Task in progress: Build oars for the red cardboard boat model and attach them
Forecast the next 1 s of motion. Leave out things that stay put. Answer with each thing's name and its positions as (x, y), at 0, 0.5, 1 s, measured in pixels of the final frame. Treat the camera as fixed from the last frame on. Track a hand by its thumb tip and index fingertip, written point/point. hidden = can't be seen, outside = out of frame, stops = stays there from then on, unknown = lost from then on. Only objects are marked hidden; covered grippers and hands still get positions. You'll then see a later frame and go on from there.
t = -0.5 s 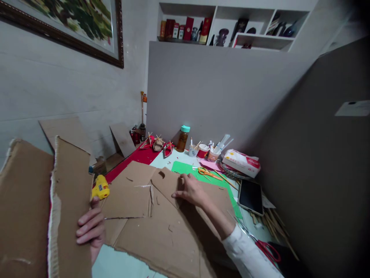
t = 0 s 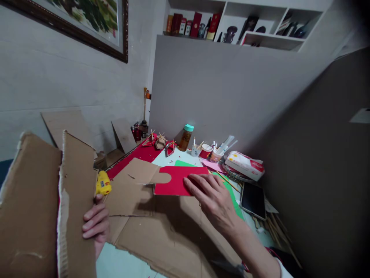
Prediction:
wide red-backed cardboard panel: (30, 208) (15, 217) (12, 230)
long red-backed cardboard strip: (78, 205) (72, 209) (66, 218)
notched red-backed cardboard piece: (180, 181) (149, 191) (159, 192)
left hand: (87, 199)/(89, 198) (82, 200)/(84, 199) (69, 204)/(76, 203)
right hand: (199, 190)/(184, 181) (160, 187)/(163, 189) (166, 190)/(168, 185)

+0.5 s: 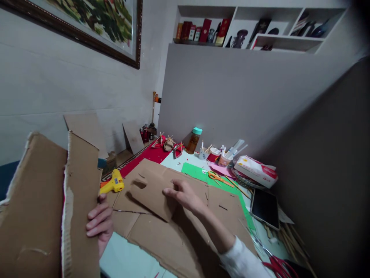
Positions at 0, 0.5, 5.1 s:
large creased cardboard sheet: (176, 228) (176, 228) (183, 219)
wide red-backed cardboard panel: (34, 208) (30, 219) (63, 214)
long red-backed cardboard strip: (82, 205) (77, 213) (90, 213)
notched red-backed cardboard piece: (154, 193) (164, 195) hidden
left hand: (91, 197)/(93, 197) (80, 200)/(86, 200) (101, 234)/(92, 228)
right hand: (165, 190)/(168, 192) (171, 194)/(173, 188) (202, 177)/(204, 173)

